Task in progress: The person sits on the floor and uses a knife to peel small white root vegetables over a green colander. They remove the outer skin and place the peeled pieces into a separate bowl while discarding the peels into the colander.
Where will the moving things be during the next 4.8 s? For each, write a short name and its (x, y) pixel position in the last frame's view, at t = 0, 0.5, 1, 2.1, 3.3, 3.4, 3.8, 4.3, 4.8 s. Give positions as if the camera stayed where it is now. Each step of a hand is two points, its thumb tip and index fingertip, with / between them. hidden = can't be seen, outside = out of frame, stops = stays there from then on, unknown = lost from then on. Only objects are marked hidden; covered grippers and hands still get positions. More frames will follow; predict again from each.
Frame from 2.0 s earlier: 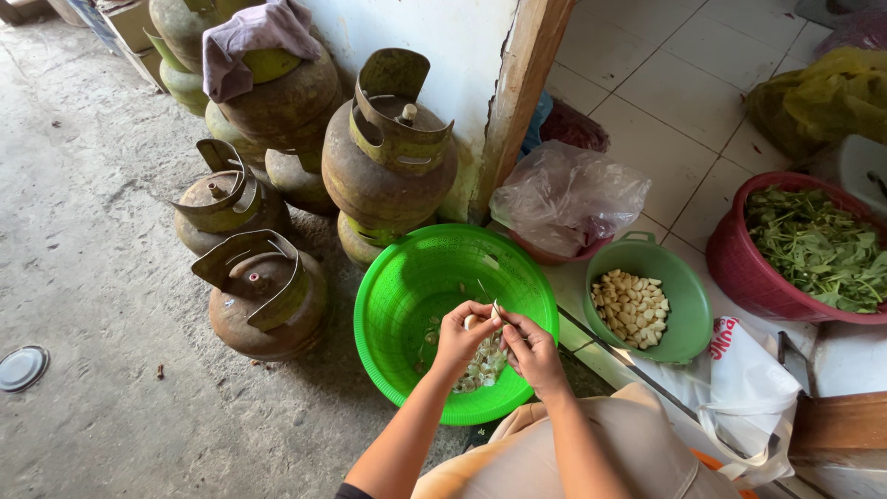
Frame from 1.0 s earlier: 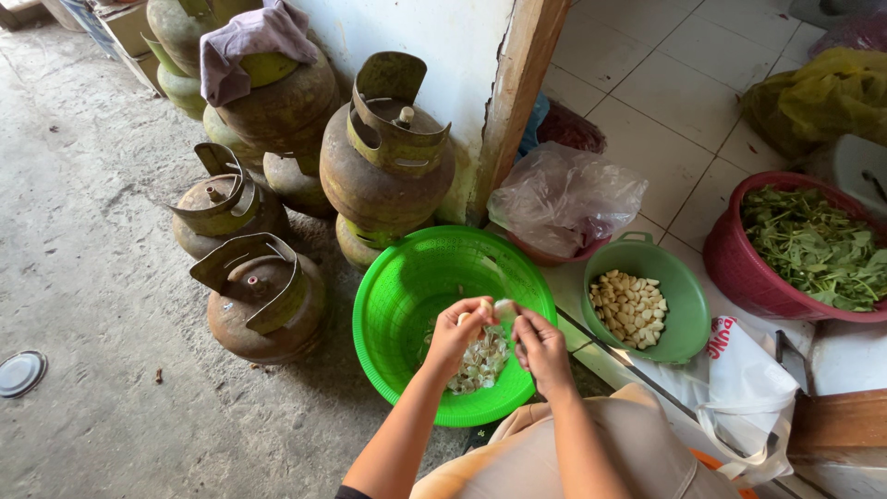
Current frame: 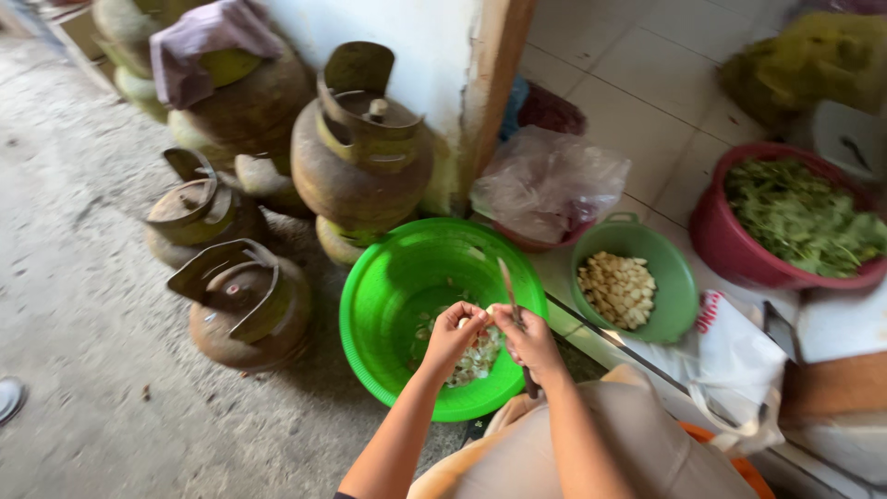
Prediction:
small kitchen knife: (517, 316) (613, 321) (503, 321) (494, 313) (505, 309) (505, 311) (507, 305) (518, 305) (492, 305)
garlic clove: hidden hidden (491, 329) (483, 312) (495, 311) (495, 311) (494, 315) (486, 307) (488, 301)
right hand: (502, 314)/(495, 313) (595, 298)/(618, 290) (488, 334)/(489, 326) (496, 323)/(488, 301) (510, 313)/(508, 322) (512, 312)/(511, 322) (514, 311)/(512, 320) (521, 307)/(513, 301) (499, 318)/(490, 302)

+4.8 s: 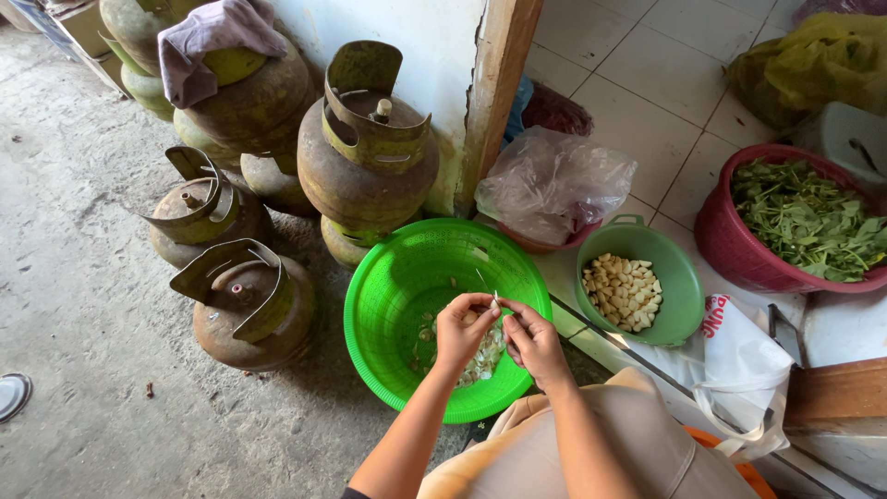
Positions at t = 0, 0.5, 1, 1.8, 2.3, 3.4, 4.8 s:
garlic clove: (495, 304) (494, 303) (490, 303) (476, 311) (480, 314) hidden hidden
left hand: (496, 310)/(491, 301) (487, 306)/(489, 296) (483, 305)/(486, 299) (472, 310)/(475, 309) (472, 314)/(476, 318) (464, 306)/(481, 297) (476, 316)/(482, 317)
right hand: (506, 321)/(497, 304) (510, 317)/(498, 303) (510, 316)/(498, 303) (499, 326)/(503, 315) (498, 325)/(499, 310) (486, 342)/(489, 325) (503, 321)/(500, 322)

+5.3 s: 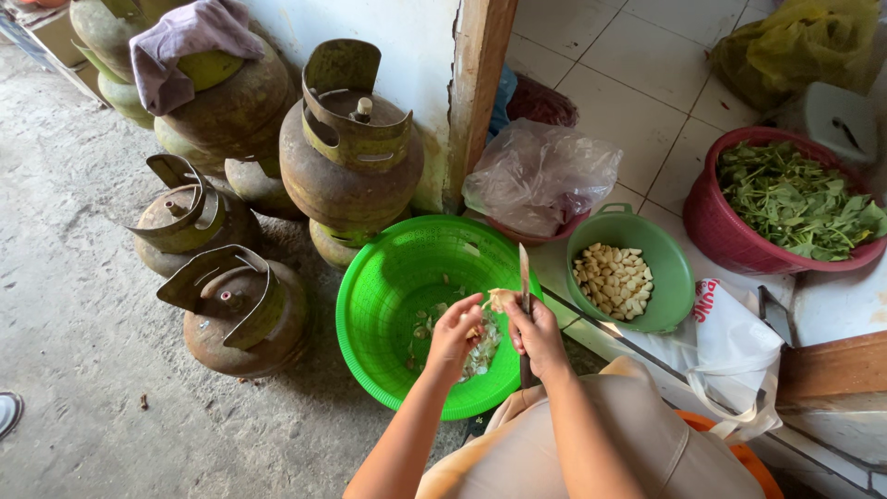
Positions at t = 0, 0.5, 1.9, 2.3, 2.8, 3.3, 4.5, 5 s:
small kitchen knife: (525, 305) (516, 304) (515, 315) (506, 308) (485, 312) (487, 309) (529, 288) (479, 308)
garlic clove: (499, 298) (488, 312) (485, 316) (485, 312) (473, 313) (486, 316) (481, 313) (475, 301)
left hand: (476, 311)/(479, 299) (492, 314)/(491, 309) (481, 322)/(490, 312) (481, 317)/(482, 310) (471, 312)/(474, 311) (481, 319)/(484, 316) (479, 319)/(482, 306) (474, 308)/(472, 295)
right hand: (509, 302)/(500, 307) (498, 312)/(497, 314) (494, 318)/(491, 318) (494, 312)/(500, 291) (487, 323)/(481, 300) (493, 318)/(488, 318) (534, 292)/(522, 290) (488, 321)/(479, 298)

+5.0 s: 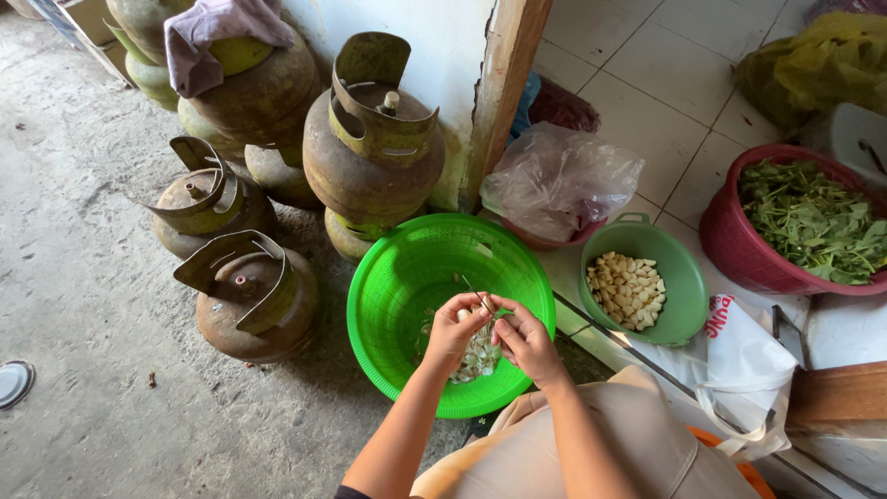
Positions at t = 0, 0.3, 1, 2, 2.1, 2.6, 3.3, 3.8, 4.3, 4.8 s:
small kitchen knife: (491, 310) (494, 308) (497, 305) (502, 315) (498, 313) (500, 313) (539, 307) (531, 314) (618, 313) (535, 305)
garlic clove: (486, 304) (488, 305) (487, 300) (489, 308) (489, 309) (488, 308) (475, 309) (496, 316) (620, 271) hidden
left hand: (484, 311)/(483, 298) (486, 310)/(485, 301) (484, 304)/(486, 293) (489, 315)/(485, 302) (491, 316)/(487, 305) (484, 311)/(488, 306) (465, 307)/(476, 314) (483, 313)/(489, 327) (498, 314)/(501, 308) (493, 306)/(492, 307)
right hand: (499, 324)/(490, 301) (501, 320)/(490, 308) (503, 317)/(492, 302) (507, 318)/(496, 299) (503, 320)/(492, 305) (506, 318)/(492, 308) (537, 307)/(527, 298) (505, 314)/(508, 318) (601, 291)/(622, 290) (535, 300)/(523, 291)

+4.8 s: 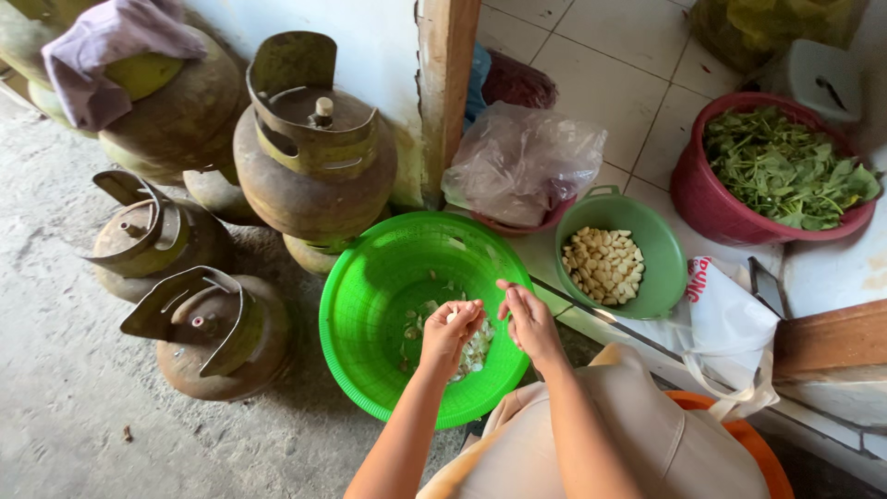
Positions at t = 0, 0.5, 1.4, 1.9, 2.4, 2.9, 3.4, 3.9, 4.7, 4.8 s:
small kitchen knife: (513, 301) (474, 319) (480, 317) (486, 327) (497, 345) (516, 346) (496, 329) (479, 331) (483, 318) (485, 319)
garlic clove: (474, 308) (467, 315) (473, 321) (474, 323) (482, 335) (453, 331) (462, 319) (466, 312) stops
left hand: (471, 307)/(470, 306) (466, 318)/(466, 310) (470, 320)/(469, 317) (464, 322)/(468, 314) (480, 337)/(480, 325) (456, 338)/(459, 316) (452, 322)/(458, 309) (460, 309)/(463, 305) (461, 308)/(465, 299) (460, 308)/(463, 297)
right hand: (511, 297)/(499, 287) (486, 328)/(473, 310) (482, 324)/(478, 324) (492, 329)/(491, 336) (503, 344)/(501, 353) (514, 346)/(502, 344) (497, 341)/(488, 314) (487, 339)/(473, 318) (491, 328)/(475, 312) (493, 329)/(479, 308)

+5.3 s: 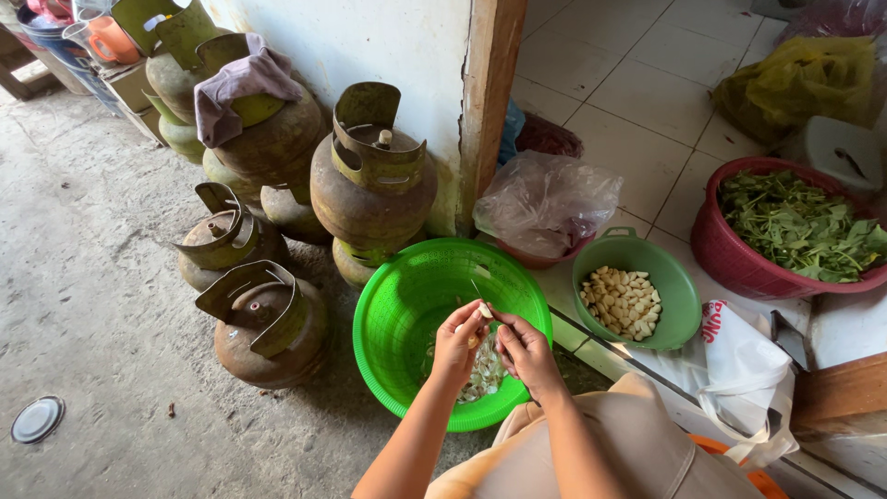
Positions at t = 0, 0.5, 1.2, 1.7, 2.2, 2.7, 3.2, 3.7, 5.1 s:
small kitchen knife: (493, 316) (501, 322) hidden hidden (520, 334) (514, 331) (528, 330) (511, 324) (493, 324)
garlic clove: (485, 310) (489, 309) (556, 309) hidden hidden hidden hidden hidden hidden
garlic clove: hidden hidden (531, 313) (553, 294) (499, 336) (493, 338) (508, 328) (488, 319) (488, 329)
left hand: (476, 314)/(479, 304) (483, 320)/(480, 301) (555, 307)/(552, 302) (514, 267)/(554, 263) (481, 310)/(503, 304) (462, 311)/(473, 320) (501, 336)/(508, 328) (487, 321)/(484, 319) (486, 332)/(491, 333)
right hand: (502, 330)/(489, 315) (506, 324)/(496, 312) (514, 337)/(515, 340) (517, 326)/(520, 332) (497, 326)/(501, 323) (498, 337)/(494, 335) (521, 328)/(512, 322) (513, 332)/(504, 312) (495, 331)/(494, 335)

